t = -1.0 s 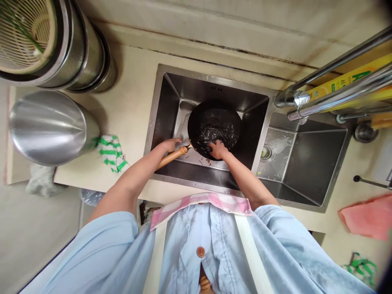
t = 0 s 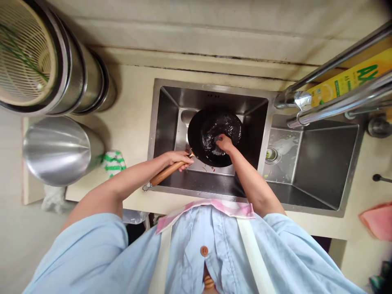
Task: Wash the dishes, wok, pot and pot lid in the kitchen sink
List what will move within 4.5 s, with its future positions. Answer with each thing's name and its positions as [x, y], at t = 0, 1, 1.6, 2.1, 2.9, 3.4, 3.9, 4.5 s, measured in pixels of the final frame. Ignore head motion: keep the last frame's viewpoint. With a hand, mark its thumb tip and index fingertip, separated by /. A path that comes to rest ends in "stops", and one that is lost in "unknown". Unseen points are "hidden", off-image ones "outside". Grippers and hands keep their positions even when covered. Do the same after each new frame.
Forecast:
black wok with wooden handle: [214, 136] [190, 134] [124, 161] [94, 256] [127, 214] [140, 214] outside outside
metal spatula with wooden handle: [186, 133] [186, 133] [186, 133] [199, 132] [236, 128] [172, 147] [150, 231] outside
steel wool scrubber: [218, 140] [227, 154] [224, 154] [223, 158] [223, 158] hidden hidden hidden
left hand: [196, 166]/[190, 164] [147, 200]/[149, 186] [164, 249]/[149, 229] outside outside/[142, 281] outside/[171, 284] outside outside
right hand: [218, 143]/[217, 138] [229, 160]/[229, 147] [222, 161]/[226, 149] unknown

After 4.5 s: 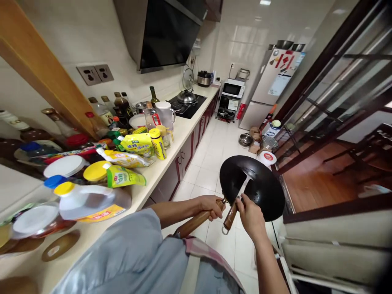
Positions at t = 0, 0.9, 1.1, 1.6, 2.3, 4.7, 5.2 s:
black wok with wooden handle: [252, 187] [202, 103] [193, 96] [183, 90] [181, 89] hidden hidden
metal spatula with wooden handle: [239, 197] [202, 114] [194, 105] [184, 96] [184, 96] hidden hidden
steel and glass pot lid with black knob: [187, 97] [187, 97] [187, 97] [187, 97] [187, 97] hidden [250, 125]
left hand: [222, 220]/[222, 209] [208, 119]/[203, 121] [200, 111]/[196, 112] [192, 102]/[189, 102] [193, 99]/[189, 100] [226, 84]/[224, 80] [256, 118]/[255, 121]
right hand: [238, 199]/[240, 194] [226, 122]/[223, 126] [222, 116]/[221, 120] [217, 109]/[216, 112] [212, 102]/[211, 105] unknown

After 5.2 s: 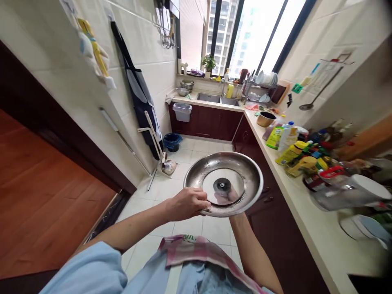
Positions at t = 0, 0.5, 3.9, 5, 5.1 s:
steel and glass pot lid with black knob: [223, 184] [207, 145] [213, 94] hidden hidden
left hand: [211, 214]/[209, 211] [205, 151]/[204, 151] [214, 90]/[213, 93] unknown

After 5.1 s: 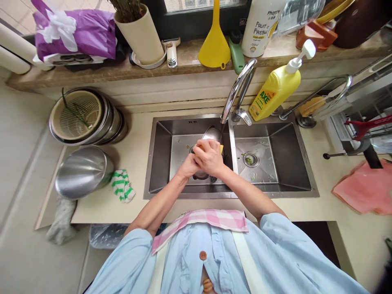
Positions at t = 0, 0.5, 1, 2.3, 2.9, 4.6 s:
steel wool scrubber: [213, 178] [213, 178] [213, 178] [226, 172] [333, 85] [273, 167]
steel and glass pot lid with black knob: hidden [203, 155] [192, 152] [198, 153] [229, 154] [196, 148]
yellow and green sponge: [220, 149] [242, 144] [254, 167] [246, 161] stops
right hand: [200, 141]/[200, 142] [250, 128]/[239, 135] [262, 154]/[250, 154] [219, 163]/[218, 161] [301, 79]/[305, 74] [269, 161]/[267, 158]

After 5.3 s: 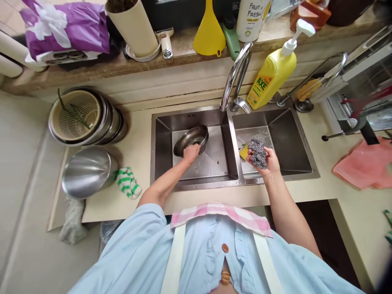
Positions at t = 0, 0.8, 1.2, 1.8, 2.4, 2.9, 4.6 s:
steel wool scrubber: [257, 153] [255, 125] [249, 117] [246, 116] [215, 124] [194, 140] [214, 133]
steel and glass pot lid with black knob: [191, 140] [192, 145] [197, 140] [207, 138] [214, 148] [208, 144] [197, 147]
left hand: [198, 147]/[198, 151] [190, 145]/[188, 145] [201, 145]/[196, 144] [206, 134]/[201, 144] [215, 142]/[213, 149] [199, 147]/[199, 150] [195, 167]/[189, 166]
right hand: [261, 147]/[256, 144] [250, 121]/[247, 124] [245, 114]/[243, 117] [243, 110]/[242, 111] [214, 132]/[210, 128] [205, 133]/[198, 131] [208, 121]/[207, 125]

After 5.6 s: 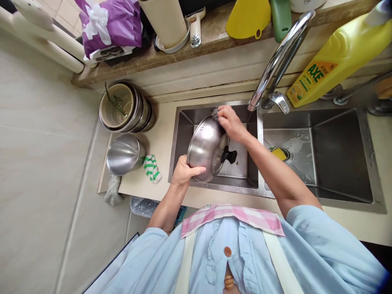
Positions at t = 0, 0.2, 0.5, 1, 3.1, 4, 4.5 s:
steel wool scrubber: [216, 114] [234, 138] [237, 127] hidden [210, 125] [211, 119] hidden
steel and glass pot lid with black knob: [208, 149] [206, 148] [212, 152] [206, 161] hidden [212, 151] [212, 152]
left hand: [206, 167]/[201, 161] [200, 175]/[195, 165] [203, 172]/[200, 166] [214, 164]/[208, 165] unknown
right hand: [213, 126]/[212, 128] [232, 121]/[230, 126] [233, 119]/[236, 126] [205, 141]/[205, 142] [205, 145]/[204, 151] [199, 126]/[200, 128] [200, 128]/[199, 131]

